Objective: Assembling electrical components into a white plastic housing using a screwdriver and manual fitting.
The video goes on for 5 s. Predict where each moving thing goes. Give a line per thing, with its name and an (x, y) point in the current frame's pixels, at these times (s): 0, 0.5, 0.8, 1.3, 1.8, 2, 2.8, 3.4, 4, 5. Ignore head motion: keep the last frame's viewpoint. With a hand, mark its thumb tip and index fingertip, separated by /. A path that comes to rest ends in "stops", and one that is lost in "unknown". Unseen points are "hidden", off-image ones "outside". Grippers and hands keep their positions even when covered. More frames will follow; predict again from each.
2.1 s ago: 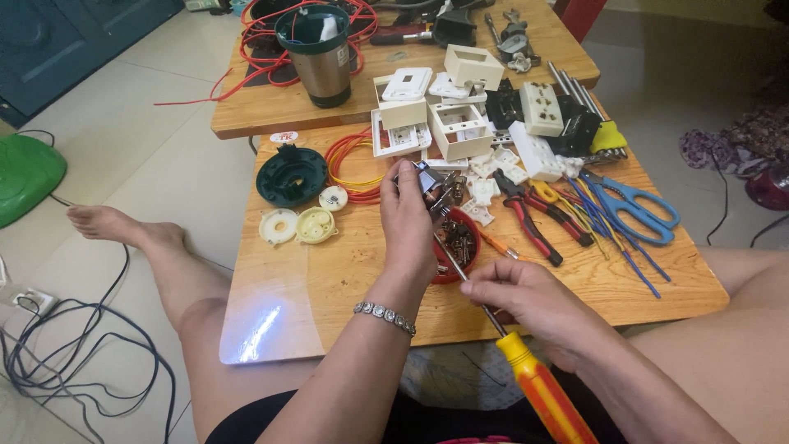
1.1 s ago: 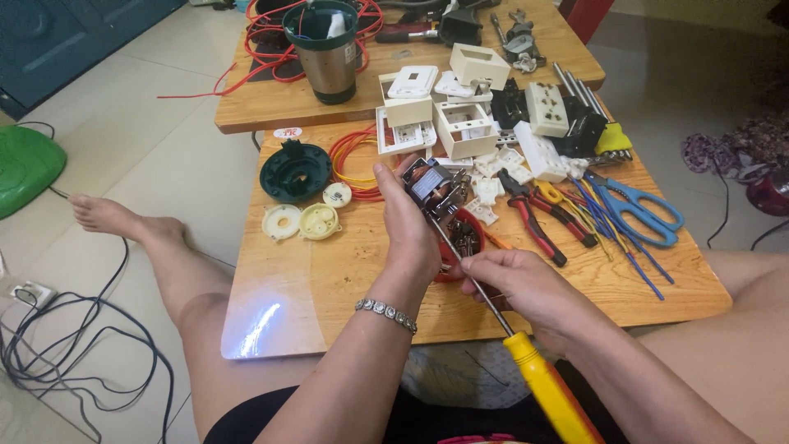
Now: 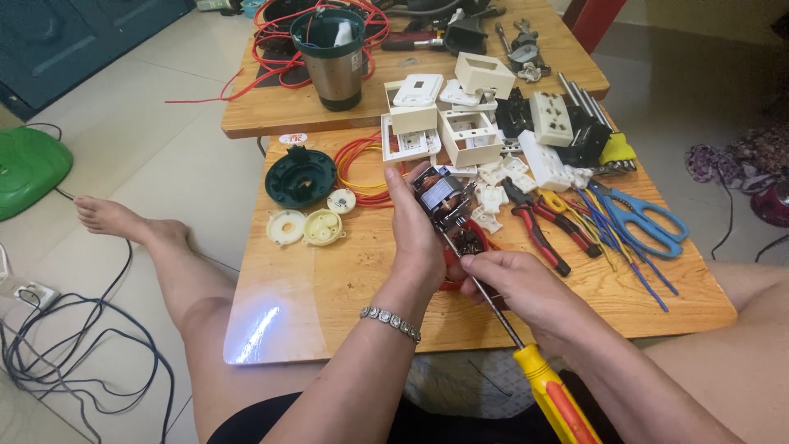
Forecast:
yellow and red screwdriver: (525, 354) (528, 353) (528, 353) (550, 342) (553, 336) (554, 335) (543, 336) (529, 340) (534, 340) (529, 347)
grey motor stator with copper coils: (436, 194) (437, 192) (430, 191) (441, 195) (478, 204) (483, 203) (396, 188) (395, 190) (394, 190) (388, 201)
small metal motor end bracket: (425, 178) (424, 176) (417, 177) (413, 187) (452, 191) (456, 190) (373, 183) (370, 186) (369, 188) hidden
left hand: (382, 166)/(426, 157) (384, 166)/(428, 158) (380, 166)/(414, 161) (426, 172)/(412, 176) (464, 184)/(447, 179) (474, 187)/(455, 178) (374, 170)/(364, 174) (371, 173)/(363, 176) (369, 172)/(362, 176) (368, 174)/(365, 184)
right hand: (464, 263)/(459, 282) (459, 269)/(459, 272) (460, 268)/(462, 274) (480, 245)/(479, 246) (486, 234)/(486, 244) (490, 238)/(493, 246) (473, 260)/(478, 265) (460, 274)/(461, 272) (467, 272)/(454, 267) (454, 272)/(460, 274)

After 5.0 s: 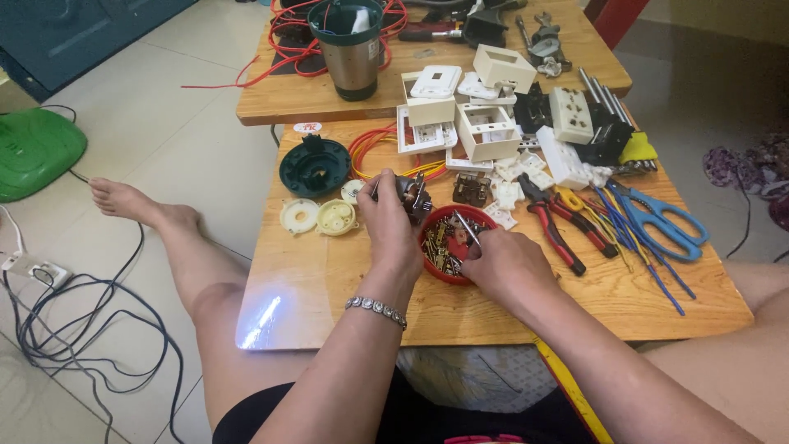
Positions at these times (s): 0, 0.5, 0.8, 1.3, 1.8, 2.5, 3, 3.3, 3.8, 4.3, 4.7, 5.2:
yellow and red screwdriver: (542, 345) (525, 314) (540, 312) (553, 308) (532, 308) (549, 318) (538, 325) (536, 325) (543, 329) (523, 336) stops
grey motor stator with copper coils: (404, 194) (402, 194) (399, 191) (397, 194) (395, 194) (401, 195) (433, 200) stops
left hand: (386, 166)/(381, 176) (384, 166)/(380, 176) (381, 165)/(376, 174) (377, 167)/(371, 176) (377, 167)/(371, 177) (383, 166)/(376, 176) (415, 165)/(429, 172) (423, 163)/(429, 169) (431, 171)/(436, 167) (434, 174)/(437, 170) (431, 176)/(435, 176) (434, 173)/(427, 177)
right hand: (469, 268)/(474, 270) (464, 249)/(469, 256) (476, 247)/(480, 252) (488, 246)/(491, 252) (470, 243)/(471, 247) (494, 255)/(495, 256) (503, 276)/(494, 258) (503, 277)/(491, 267) (514, 278)/(470, 270) (494, 286)/(482, 270) (500, 279)/(479, 293) (476, 278)/(478, 277)

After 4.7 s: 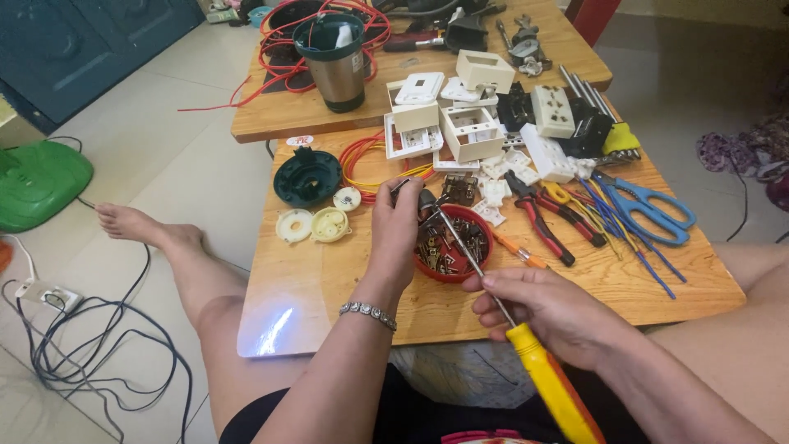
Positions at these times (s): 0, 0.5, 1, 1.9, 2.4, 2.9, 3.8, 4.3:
yellow and red screwdriver: (519, 334) (518, 333) (524, 341) (526, 343) (526, 343) (531, 342) (545, 342) (543, 339)
grey motor stator with copper coils: (425, 201) (423, 200) (429, 203) (429, 204) (431, 204) (432, 204) (425, 203) (438, 211)
left hand: (414, 180)/(420, 179) (418, 176)/(413, 181) (423, 177)/(420, 182) (423, 179)/(420, 183) (426, 180)/(422, 183) (426, 179)/(424, 183) (417, 180)/(416, 186) (435, 186)/(429, 187)
right hand: (488, 277)/(469, 292) (465, 277)/(468, 276) (466, 252)/(461, 268) (456, 247)/(459, 260) (458, 234)/(452, 254) (451, 237)/(456, 245) (463, 232)/(467, 235) (460, 230)/(462, 230)

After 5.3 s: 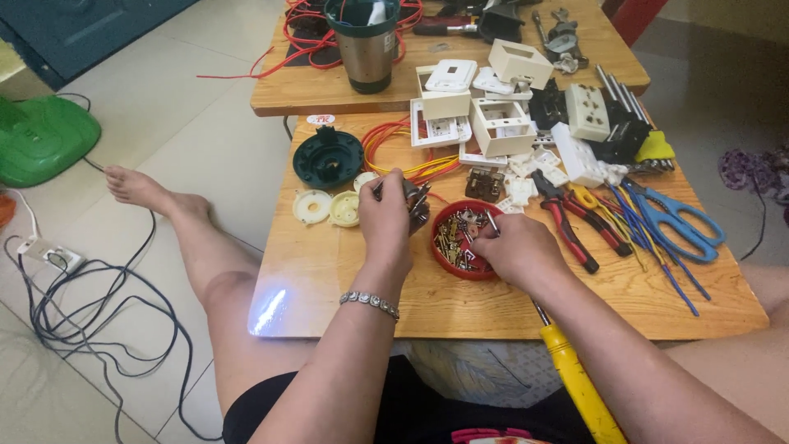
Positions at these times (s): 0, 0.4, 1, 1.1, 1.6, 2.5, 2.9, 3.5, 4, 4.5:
yellow and red screwdriver: (550, 332) (548, 334) (562, 335) (568, 335) (572, 330) (575, 332) (574, 333) (579, 334) (569, 332) (568, 332)
grey motor stator with copper coils: (412, 199) (411, 201) (447, 190) (467, 199) (519, 205) (523, 212) (520, 214) (510, 220) (502, 222) (500, 223)
small metal motor end bracket: hidden hidden hidden hidden (503, 183) (511, 192) (510, 193) (384, 204) (322, 209) (322, 230)
left hand: (402, 171)/(395, 180) (400, 173)/(392, 181) (433, 160)/(444, 170) (451, 160)/(458, 173) (520, 179)/(505, 163) (513, 174)/(513, 181) (515, 175)/(513, 180) (463, 149)/(466, 167) (321, 205)/(311, 210) (320, 232)/(305, 233)
right hand: (478, 251)/(483, 251) (475, 253)/(481, 251) (495, 232)/(490, 229) (504, 217)/(496, 225) (528, 206)/(517, 211) (522, 221)/(527, 221) (519, 221)/(521, 223) (526, 218)/(518, 224) (518, 214)/(511, 224) (515, 216)/(509, 227)

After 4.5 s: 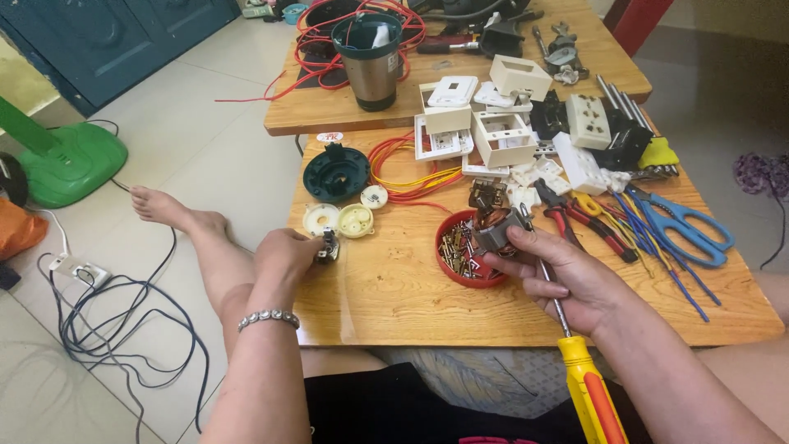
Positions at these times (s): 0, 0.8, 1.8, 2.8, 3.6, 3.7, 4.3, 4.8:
grey motor stator with copper coils: (498, 234) (497, 233) (504, 228) (498, 215) (421, 202) (402, 190) (300, 241) (312, 233)
motor rotor with metal shaft: (477, 239) (476, 237) hidden (513, 229) (510, 222) (508, 221) (500, 222) (497, 224)
small metal motor end bracket: (327, 245) (334, 227) stops
left hand: (325, 247)/(311, 248) (336, 251)/(327, 243) (519, 260)/(508, 202) (520, 242)/(498, 190) (428, 185)/(416, 184) (412, 178)/(393, 173) (323, 256)/(292, 221) (333, 257)/(293, 196)
right hand: (512, 227)/(507, 238) (513, 225)/(510, 237) (517, 225)/(515, 239) (529, 215)/(519, 226) (537, 205)/(528, 222) (535, 205)/(528, 222) (528, 208)/(523, 223) (526, 207)/(520, 223)

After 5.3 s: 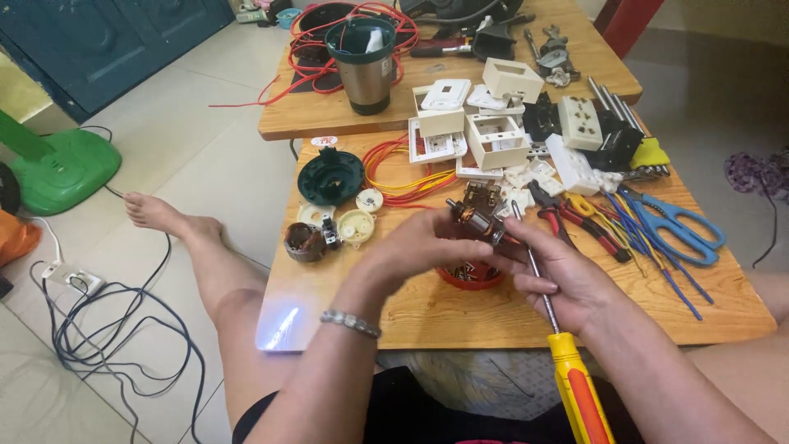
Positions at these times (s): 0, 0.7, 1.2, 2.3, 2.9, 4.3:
yellow and red screwdriver: (560, 339) (560, 339) (565, 339) (567, 327) (579, 341) (594, 220)
motor rotor with metal shaft: (477, 222) (411, 188) (298, 169) hidden (337, 176) (337, 176)
left hand: (493, 252)/(478, 227) (438, 201)/(413, 181) (313, 181)/(294, 166) (352, 161)/(345, 139) (439, 250)/(440, 235) (452, 223)/(446, 214)
right hand: (511, 220)/(503, 228) (513, 223)/(492, 217) (520, 223)/(497, 217) (537, 210)/(513, 214) (544, 238)/(539, 243) (592, 235)/(601, 214)

